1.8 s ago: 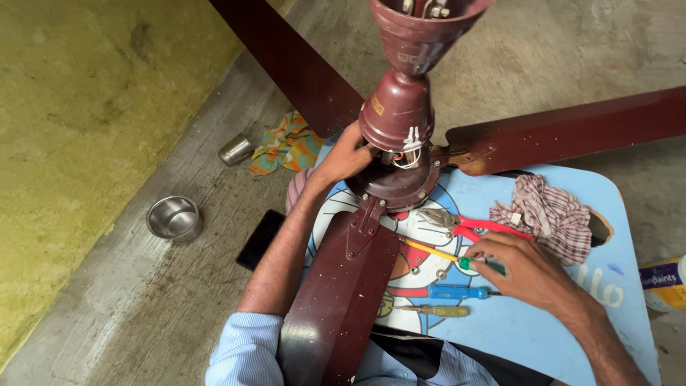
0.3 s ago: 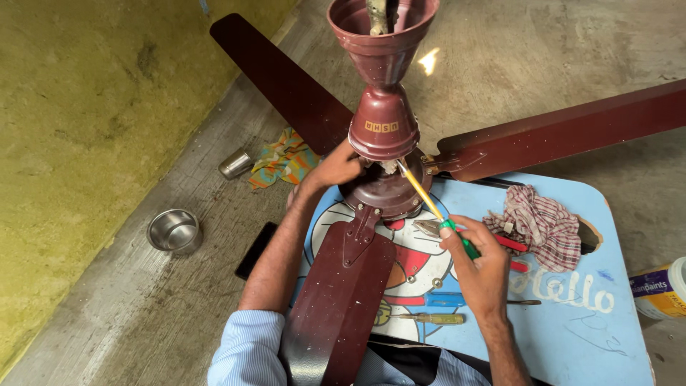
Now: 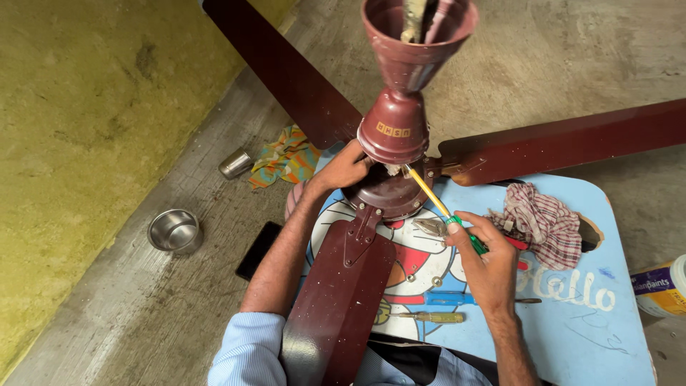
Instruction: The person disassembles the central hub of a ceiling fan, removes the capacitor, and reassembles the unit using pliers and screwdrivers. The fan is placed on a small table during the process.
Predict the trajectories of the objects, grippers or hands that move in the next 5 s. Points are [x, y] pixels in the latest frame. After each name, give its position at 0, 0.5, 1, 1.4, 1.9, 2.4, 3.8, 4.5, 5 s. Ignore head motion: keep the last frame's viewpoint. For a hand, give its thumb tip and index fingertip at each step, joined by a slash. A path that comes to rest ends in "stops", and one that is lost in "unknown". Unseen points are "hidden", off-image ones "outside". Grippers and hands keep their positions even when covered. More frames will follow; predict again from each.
green-handled screwdriver with yellow shaft: [446, 212] [447, 217] [450, 214] [452, 212] [451, 212] [455, 206] [455, 202] [445, 205] [444, 207]
left hand: [373, 159]/[386, 140] [379, 160]/[384, 143] [378, 159]/[380, 134] [377, 160]/[380, 135] [375, 159]/[380, 134] [376, 158]/[380, 134] [374, 159]/[377, 131] [377, 159]/[388, 137] [376, 152]/[388, 122]
right hand: [454, 230]/[456, 216] [450, 238]/[459, 220] [453, 231]/[460, 215] [455, 231]/[463, 215] [453, 230]/[461, 212] [464, 211]/[461, 213] [454, 211]/[459, 202] [451, 219]/[446, 191] [442, 215]/[437, 191]

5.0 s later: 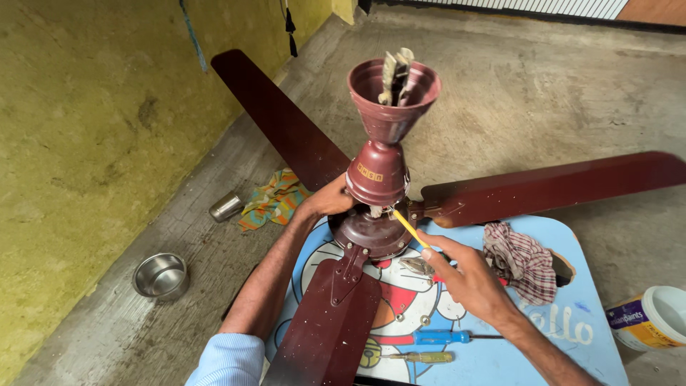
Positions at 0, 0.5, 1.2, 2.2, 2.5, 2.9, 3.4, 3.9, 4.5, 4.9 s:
green-handled screwdriver with yellow shaft: [426, 246] [431, 253] [486, 270] stops
small metal washer: [424, 320] [424, 320] [424, 320] [423, 304] [423, 298] [423, 290] hidden hidden hidden hidden
left hand: [362, 195]/[372, 168] [367, 197]/[377, 167] [350, 196]/[362, 169] [357, 193]/[360, 187] [362, 199]/[361, 191] [363, 200]/[362, 191] [360, 199]/[359, 189] [362, 201]/[361, 184] [363, 201]/[365, 194] [361, 198]/[363, 195]
right hand: [424, 253]/[419, 230] [438, 261]/[427, 244] [493, 276]/[489, 265] [423, 311]/[422, 302] [425, 308]/[427, 303] [432, 293]/[428, 282] [418, 262]/[414, 254] [387, 199]/[386, 193] [382, 203]/[383, 194] [382, 202]/[382, 194]

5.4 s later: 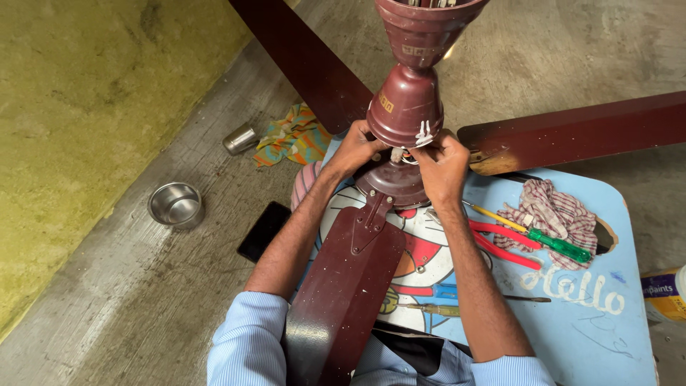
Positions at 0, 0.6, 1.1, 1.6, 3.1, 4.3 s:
left hand: [393, 141]/[395, 138] [404, 149]/[403, 137] stops
right hand: [408, 143]/[416, 133] [414, 149]/[422, 132] [431, 171]/[433, 157] [417, 269]/[415, 261] [419, 150]/[423, 135] [437, 140]/[438, 132]

